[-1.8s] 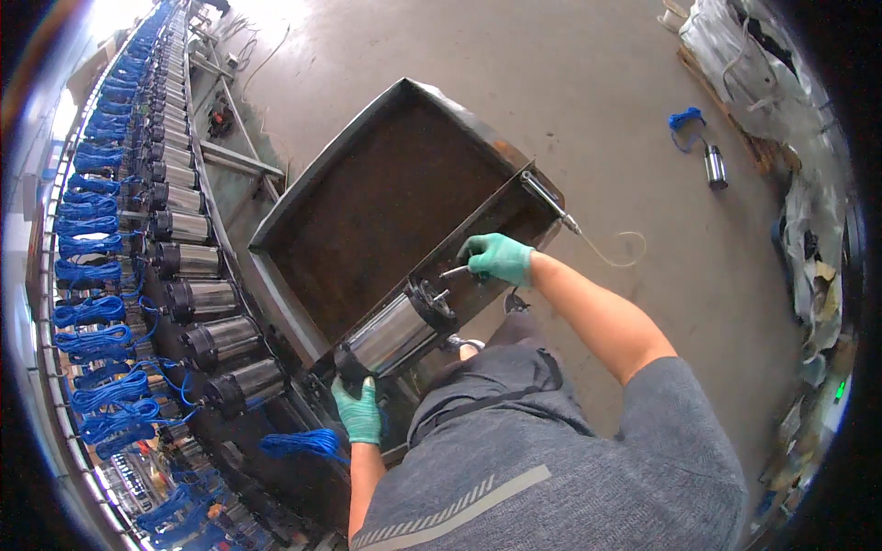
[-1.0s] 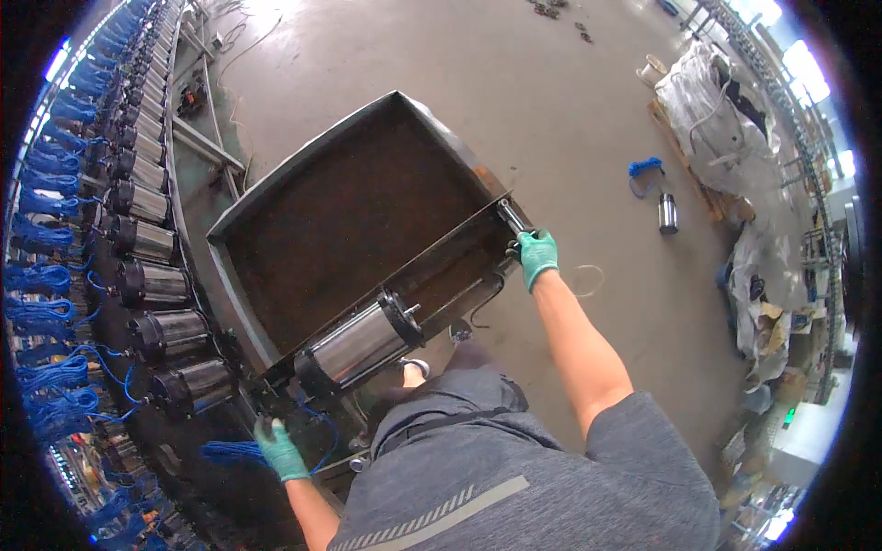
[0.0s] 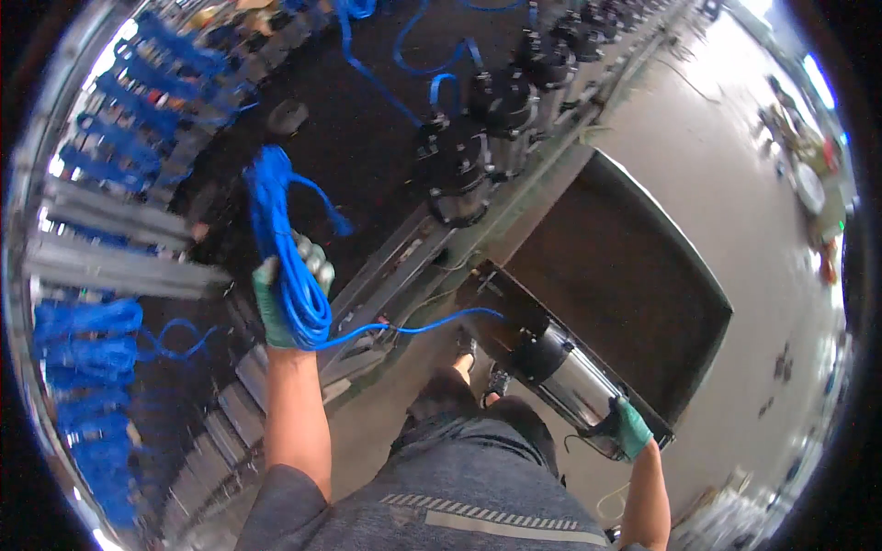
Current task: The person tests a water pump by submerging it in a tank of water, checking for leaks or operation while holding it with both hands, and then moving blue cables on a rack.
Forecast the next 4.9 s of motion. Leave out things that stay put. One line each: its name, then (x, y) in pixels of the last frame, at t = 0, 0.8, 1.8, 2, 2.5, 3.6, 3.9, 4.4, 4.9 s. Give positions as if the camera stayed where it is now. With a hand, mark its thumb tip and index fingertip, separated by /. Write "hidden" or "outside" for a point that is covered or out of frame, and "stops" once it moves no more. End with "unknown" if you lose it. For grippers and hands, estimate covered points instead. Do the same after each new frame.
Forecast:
steel water pump with black ends: (568, 379) (397, 337) (342, 311) (341, 324) (313, 322) (318, 328) (297, 339) (310, 345) (310, 345)
coiled blue cable: (285, 248) hidden (71, 228) (127, 211) (107, 219) (119, 218) (118, 209) (134, 212) hidden
right hand: (620, 397)/(604, 400) (443, 368)/(431, 389) (378, 320)/(371, 344) (376, 329)/(368, 353) (394, 337)/(400, 351) (348, 355)/(386, 329) (323, 365)/(366, 339) (434, 373)/(448, 360) (627, 453)/(640, 456)

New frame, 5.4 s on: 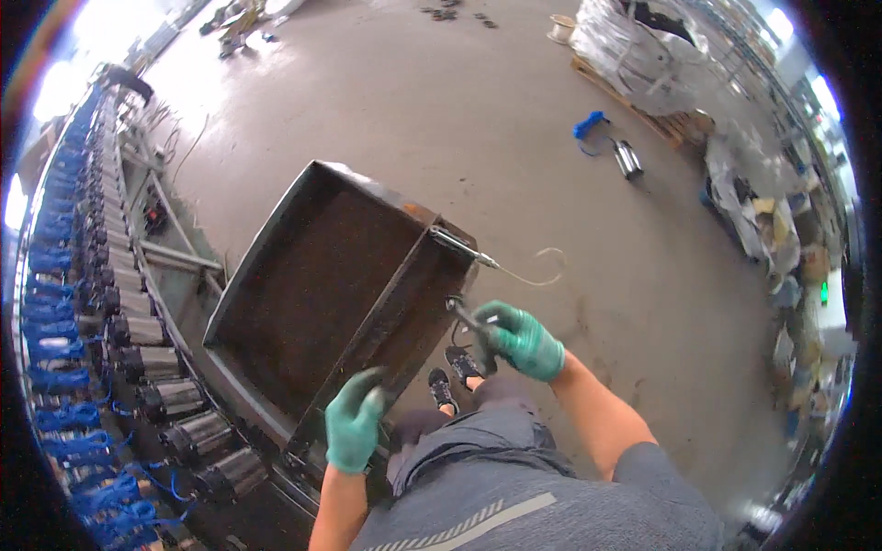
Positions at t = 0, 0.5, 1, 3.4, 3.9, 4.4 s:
small metal socket wrench: (466, 318) (571, 419) (683, 438) (780, 390) (807, 420) (812, 426)
left hand: (378, 395)/(378, 375) (575, 412)/(566, 392) (689, 430)/(689, 427) (779, 394)/(777, 392) (806, 422)/(805, 422) (812, 429)/(811, 426)
right hand: (486, 331)/(473, 324) (576, 435)/(569, 425) (680, 453)/(677, 441) (761, 485)/(759, 484) (767, 480)/(767, 480) (791, 469)/(788, 472)

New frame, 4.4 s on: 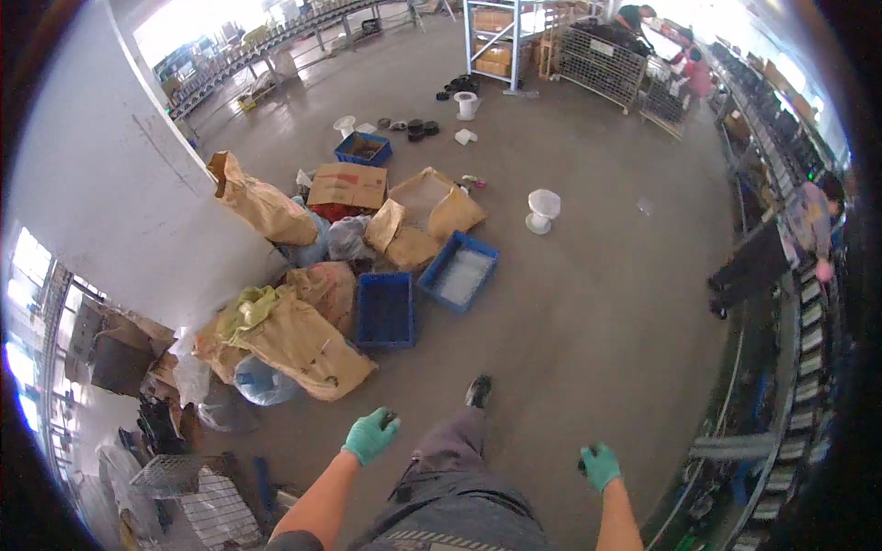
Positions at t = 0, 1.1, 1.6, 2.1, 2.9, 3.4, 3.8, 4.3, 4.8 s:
small metal socket wrench: (389, 419) hidden (500, 61) (439, 71) (398, 117) (403, 120) (404, 120) (404, 118) (394, 78)
left hand: (399, 421)/(392, 415) (547, 118)/(544, 114) (496, 62)/(498, 64) (430, 69)/(435, 78) (393, 117)/(400, 122) (401, 118)/(407, 121) (400, 117)/(408, 122) (400, 116)/(408, 121) (394, 77)/(395, 83)
right hand: (579, 451)/(582, 455) (547, 110)/(549, 118) (517, 59)/(517, 61) (481, 67)/(483, 70) (417, 116)/(419, 117) (415, 132)/(417, 132) (418, 130)/(420, 130) (410, 118)/(410, 118) (393, 76)/(392, 79)

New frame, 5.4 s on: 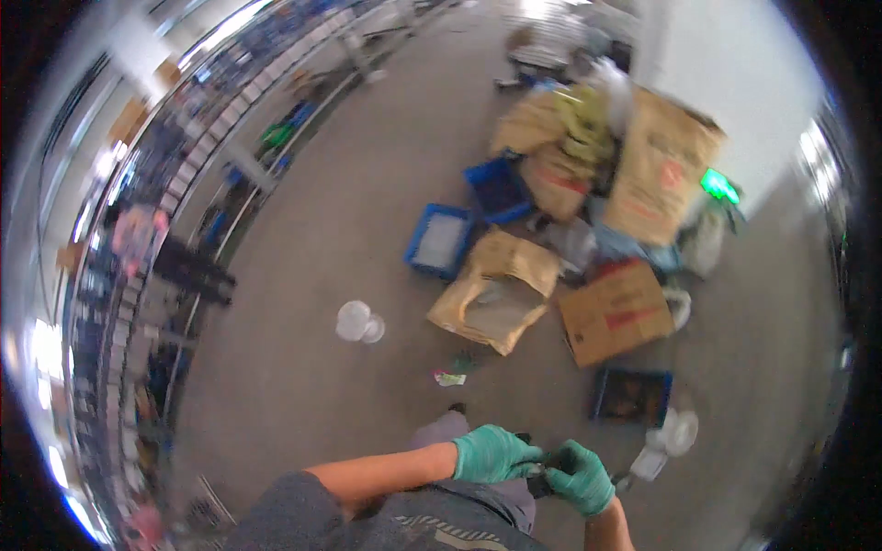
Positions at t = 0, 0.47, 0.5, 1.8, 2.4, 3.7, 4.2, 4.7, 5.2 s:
small metal socket wrench: (537, 471) (354, 426) (342, 423) (201, 264) (223, 192) (299, 63) (345, 28) (383, 1) outside
left hand: (532, 470)/(530, 460) (341, 434)/(346, 424) (329, 431)/(334, 423) (195, 266)/(204, 268) (223, 198)/(228, 197) (298, 62)/(301, 65) (345, 26)/(347, 29) outside/(384, 3) outside
right hand: (546, 472)/(547, 464) (354, 426)/(357, 422) (343, 420)/(346, 418) (202, 259)/(203, 261) (220, 185)/(221, 189) (300, 60)/(302, 61) (346, 27)/(348, 26) outside/(387, 2) outside

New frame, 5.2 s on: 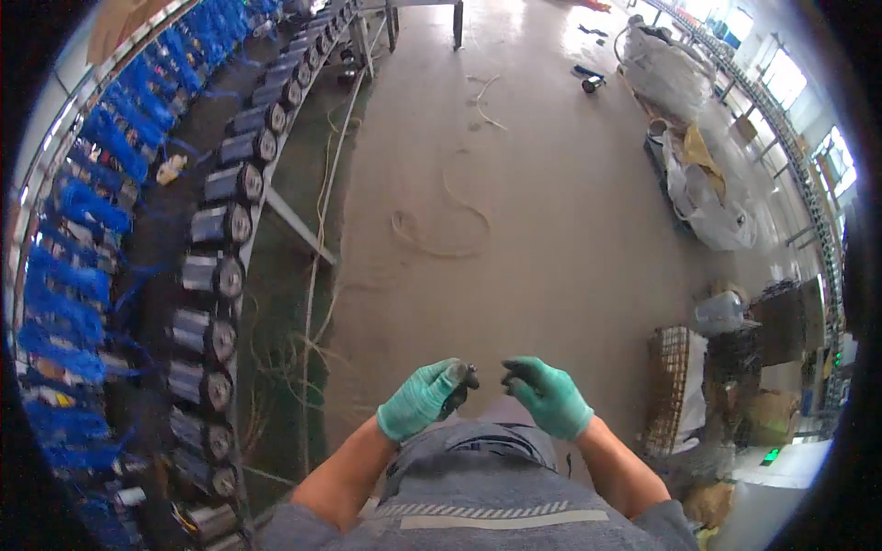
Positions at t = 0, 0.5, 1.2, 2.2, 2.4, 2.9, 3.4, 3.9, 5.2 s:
steel water pump with black ends: hidden hidden hidden outside outside outside outside outside (426, 1)
small metal socket wrench: (466, 380) hidden hidden outside outside outside outside hidden hidden
left hand: (460, 365)/(475, 380) (356, 265)/(353, 272) (397, 51)/(400, 52) outside outside outside outside outside outside
right hand: (515, 382)/(511, 364) (531, 213)/(535, 218) (436, 53)/(437, 56) outside outside outside outside (451, 1)/(453, 2) outside

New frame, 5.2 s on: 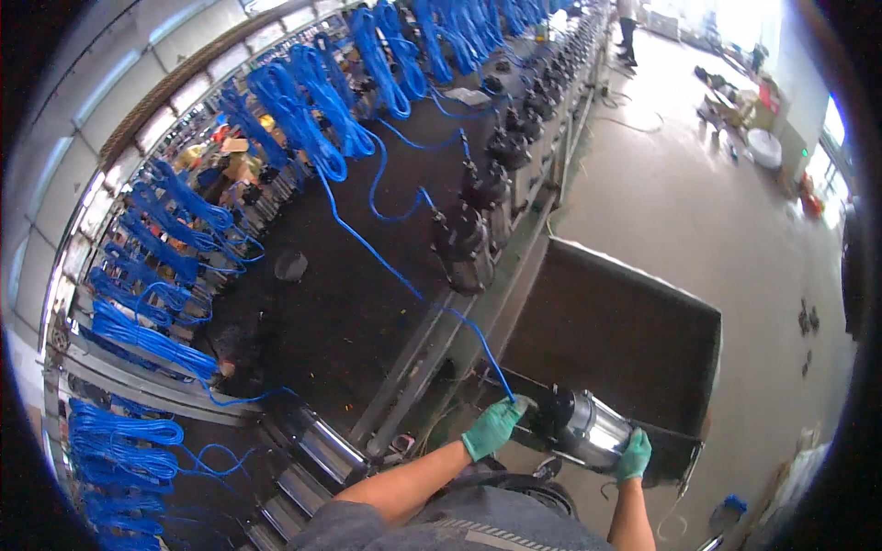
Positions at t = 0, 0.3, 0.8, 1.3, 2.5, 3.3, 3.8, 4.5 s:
steel water pump with black ends: (586, 427) (597, 436) (612, 435) (615, 449) (576, 433) (558, 421) (549, 416) (553, 415)
coiled blue cable: (296, 117) (296, 117) (306, 111) (318, 124) (361, 302) stops
small metal socket wrench: hidden hidden hidden hidden hidden (682, 474) (647, 465) (627, 451)
left hand: (524, 400)/(535, 405) (466, 340)/(463, 346) (355, 157)/(326, 141) (337, 172)/(327, 149) (511, 409)/(499, 406) (536, 428)/(520, 396) (526, 420)/(510, 389) (532, 417)/(520, 389)
right hand: (639, 430)/(631, 433) (646, 433)/(639, 444) (648, 438)/(644, 437) (649, 434)/(644, 439) (636, 435)/(635, 433) (669, 486)/(681, 488) (653, 478)/(654, 468) (631, 461)/(635, 454)

